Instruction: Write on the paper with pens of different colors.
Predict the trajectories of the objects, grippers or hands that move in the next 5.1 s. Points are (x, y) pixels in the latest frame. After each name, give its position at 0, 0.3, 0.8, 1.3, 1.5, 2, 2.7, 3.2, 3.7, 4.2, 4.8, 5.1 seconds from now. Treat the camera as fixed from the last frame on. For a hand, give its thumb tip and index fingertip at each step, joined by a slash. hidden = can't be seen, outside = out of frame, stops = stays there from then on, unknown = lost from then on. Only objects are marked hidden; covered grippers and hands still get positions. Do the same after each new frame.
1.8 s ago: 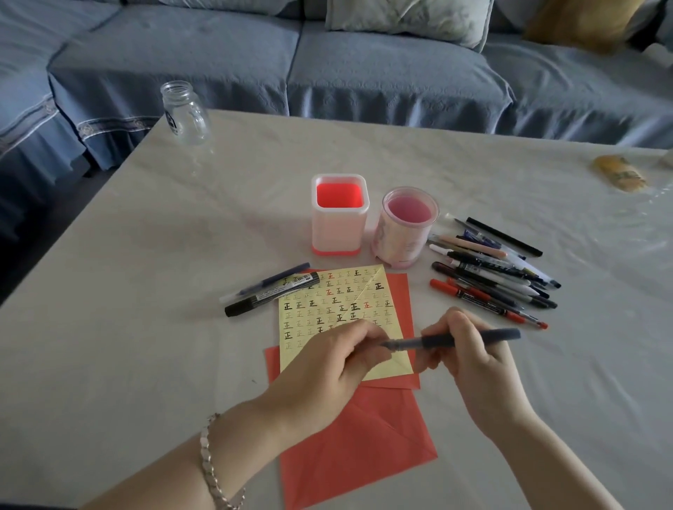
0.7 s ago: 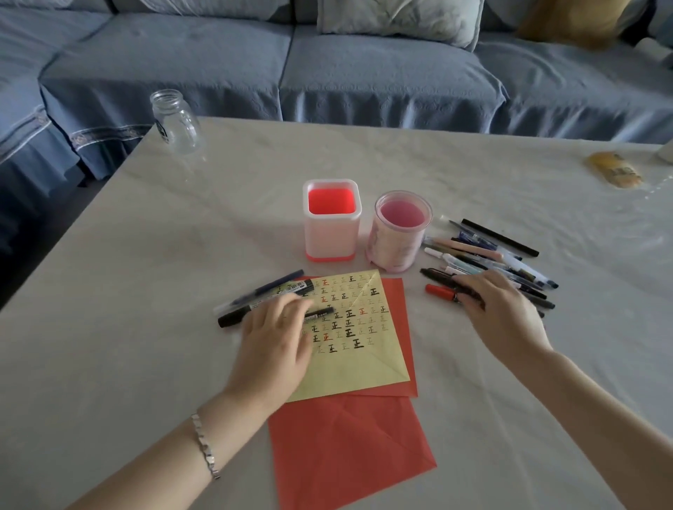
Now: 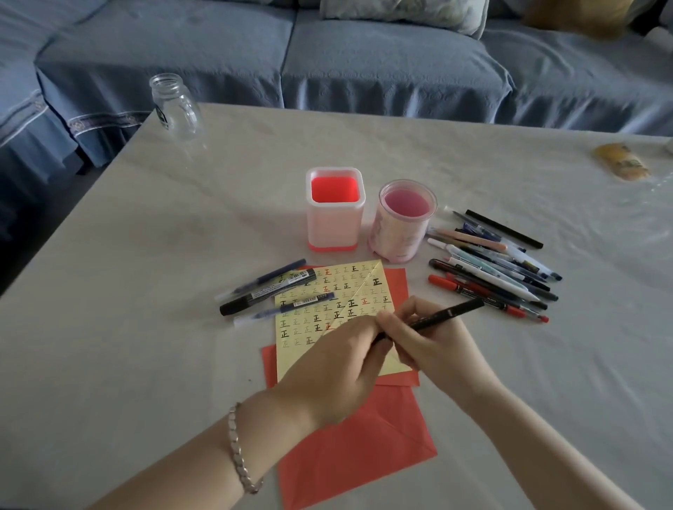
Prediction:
slim black marker: (423, 324) (417, 329) (463, 338) (469, 323) (456, 310) (434, 318) (430, 317) (434, 317) (437, 318) (434, 318) (476, 326) (492, 335)
left hand: (393, 335)/(399, 349) (397, 345)/(398, 348) (302, 344)/(308, 330) (385, 350)/(376, 307) (388, 350)/(378, 307) (390, 352)/(379, 309) (389, 352)/(378, 312) (388, 350)/(376, 309) (389, 350)/(377, 309) (389, 351)/(377, 312) (388, 349)/(380, 299) (408, 336)/(402, 294)
right hand: (377, 309)/(393, 332) (381, 315)/(404, 340) (431, 319)/(427, 324) (424, 296)/(421, 309) (413, 288)/(418, 320) (404, 303)/(412, 332) (404, 302)/(409, 329) (404, 309)/(416, 332) (406, 308)/(416, 332) (403, 310)/(414, 333) (440, 302)/(438, 331) (454, 310)/(452, 341)

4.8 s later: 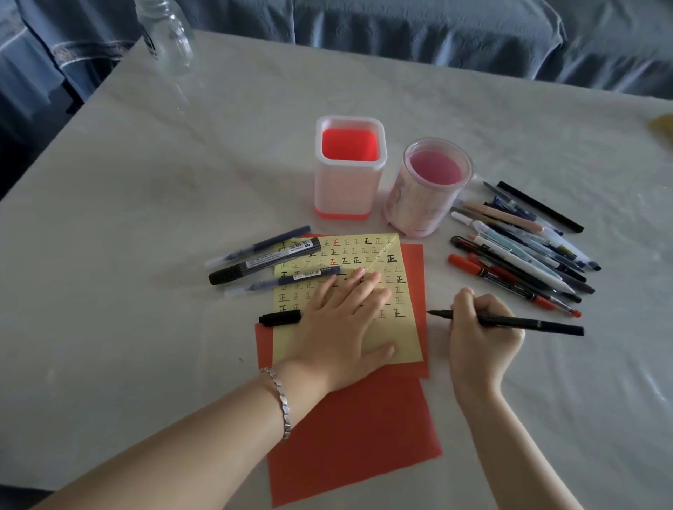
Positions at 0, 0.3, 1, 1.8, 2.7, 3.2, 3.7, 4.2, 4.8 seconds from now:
slim black marker: (506, 322) (528, 336) (438, 353) (472, 364) (271, 304) (260, 306) stops
black marker cap: (280, 318) (280, 318) (302, 325) (368, 366) (252, 324) (219, 312) stops
light blue pen: (523, 252) (523, 252) (523, 252) (523, 252) (523, 252) (498, 248) (493, 285) (466, 333) (454, 394)
clear pen cap: hidden hidden hidden hidden hidden (467, 236) (440, 252) (377, 306) hidden
yellow paper with writing: (344, 298) (357, 296) (357, 302) (357, 302) (357, 302) (360, 300) (396, 319) stops
left hand: (398, 338)/(394, 279) (423, 325)/(419, 276) (320, 315)/(323, 304) (399, 360)/(392, 353) (252, 322)/(260, 300) (337, 351)/(331, 315) (377, 369)/(376, 324) (391, 311)/(388, 310) (415, 384)/(389, 383)
right hand: (464, 289)/(457, 322) (480, 300)/(473, 334) (429, 315)/(382, 310) (445, 313)/(456, 350) (535, 258)/(517, 232) (509, 258)/(492, 238) (473, 289)/(465, 257) (425, 320)/(418, 317) (381, 346)/(411, 379)

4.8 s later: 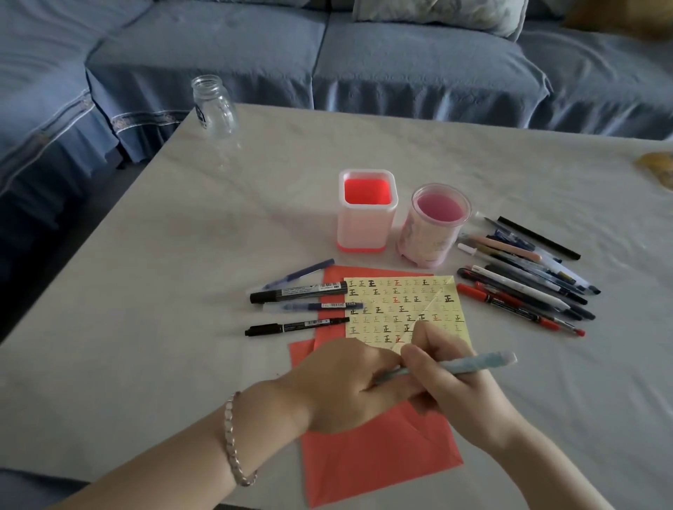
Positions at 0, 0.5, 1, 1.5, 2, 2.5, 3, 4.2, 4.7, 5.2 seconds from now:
dark blue pen with barcode label: (316, 307) (323, 306) (317, 280) (310, 277) stops
slim black marker: (298, 326) (319, 322) (303, 291) (292, 288) stops
light blue pen: (452, 367) (429, 366) (401, 367) (409, 359) (398, 331) (349, 328) (323, 333) (322, 341) (338, 359) (370, 362)
thick black whiteboard marker: (299, 292) (303, 291) (296, 272) stops
dark blue pen with frosted cap: (293, 277) (296, 275) (302, 266) (294, 262) stops
left hand: (427, 378)/(407, 386) (312, 317)/(305, 320) (302, 300)/(290, 296) (309, 323)/(315, 317) (363, 371)/(361, 329) (363, 377)/(357, 331) (363, 380)/(353, 327) (364, 380)/(353, 326) (368, 383)/(358, 331) (368, 382)/(358, 332)
right hand: (398, 349)/(424, 373) (405, 354)/(403, 350) (374, 383)/(383, 351) (383, 374)/(387, 344) (424, 321)/(415, 315) (372, 322)/(387, 347) (375, 343)/(384, 361) (370, 340)/(381, 357) (364, 370)/(362, 373) (401, 372)/(397, 374)

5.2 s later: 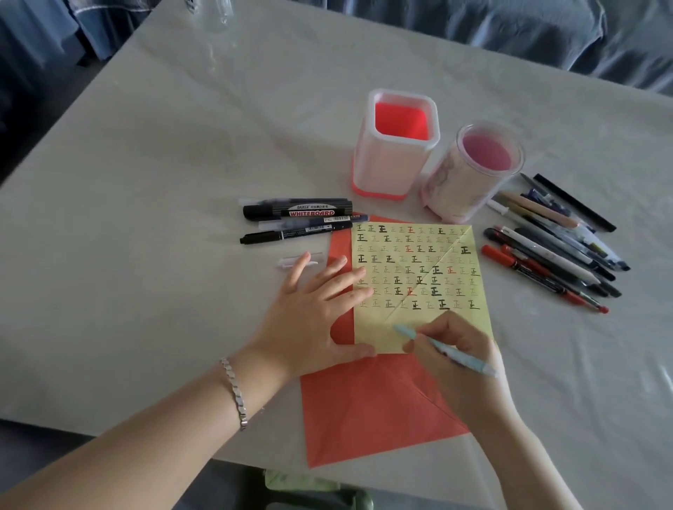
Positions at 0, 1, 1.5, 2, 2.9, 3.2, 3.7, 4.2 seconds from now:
light blue pen: (447, 351) (466, 318) (466, 284) (423, 302) outside outside hidden hidden
clear pen cap: (294, 262) (305, 277) (327, 271) (339, 294) hidden hidden hidden hidden
left hand: (382, 346)/(371, 288) (293, 287)/(296, 276) (347, 272)/(350, 267) (376, 308)/(376, 308) outside outside outside (313, 284)/(317, 259)
right hand: (418, 337)/(416, 340) (461, 291)/(424, 295) (478, 254)/(445, 277) (424, 257)/(419, 303) outside outside (53, 332)/(49, 343) (364, 307)/(359, 317)

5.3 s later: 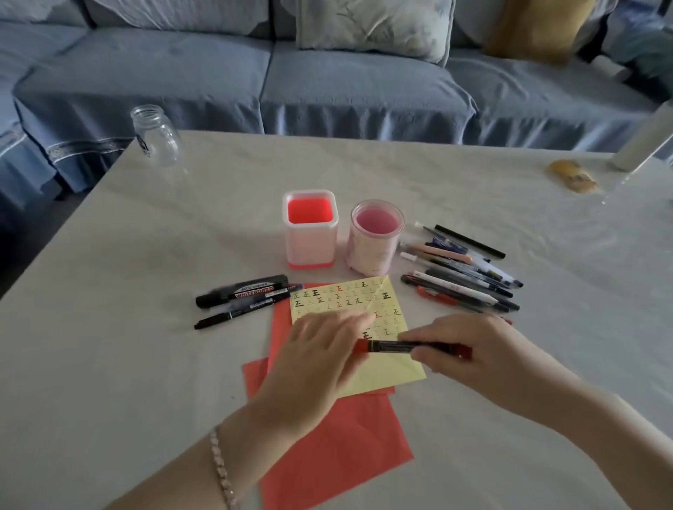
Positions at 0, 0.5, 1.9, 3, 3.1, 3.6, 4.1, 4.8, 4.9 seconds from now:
red and black marker: (405, 347) (382, 333) (384, 348) (343, 355) stops
red marker cap: (361, 346) hidden (224, 354) stops
left hand: (369, 352)/(368, 312) (363, 358)/(369, 371) (307, 392)/(301, 341) stops
right hand: (408, 347)/(390, 342) (336, 322)/(359, 355) (336, 326)/(340, 348) (313, 340)/(324, 367) (311, 341)/(322, 369) (316, 343)/(321, 368) (318, 346)/(325, 369) stops

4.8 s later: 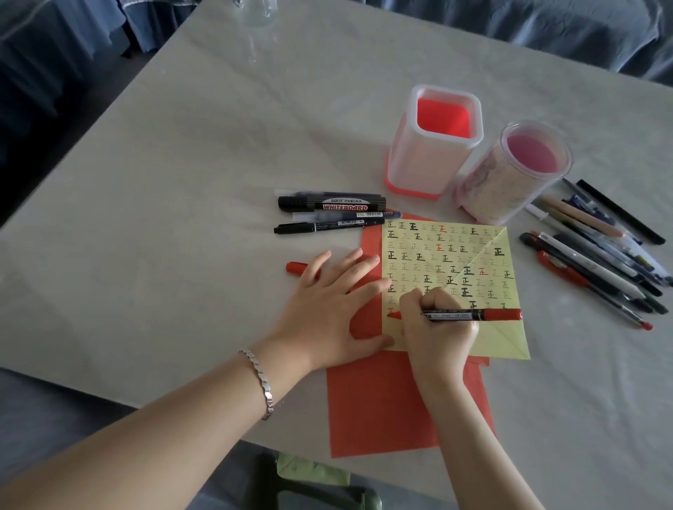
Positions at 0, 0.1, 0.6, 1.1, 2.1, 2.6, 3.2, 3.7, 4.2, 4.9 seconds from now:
red and black marker: (455, 314) (458, 315) (505, 336) (517, 376) (579, 369) (557, 341) (355, 205) (353, 219) stops
red marker cap: (302, 269) (302, 269) (302, 269) (318, 276) (484, 351) hidden hidden (318, 219) stops
red gel pen: (594, 291) (594, 291) (594, 291) (594, 291) (594, 291) (594, 291) (579, 294) (515, 304) (531, 313) (550, 338)
left hand: (393, 334)/(387, 279) (391, 335)/(387, 279) (372, 306)/(380, 269) (319, 280)/(315, 278) (503, 356)/(490, 359) (490, 331)/(488, 350) (321, 220)/(319, 216) (457, 295)/(449, 252) (469, 324)/(479, 334) (338, 278)/(357, 258)
right hand: (412, 293)/(420, 322) (417, 293)/(425, 323) (450, 293)/(445, 320) (440, 325)/(456, 346) (552, 337)/(516, 356) (501, 309)/(511, 340) (572, 293)/(572, 281) (487, 296)/(478, 287) (486, 279)/(487, 314) (510, 304)/(481, 305)

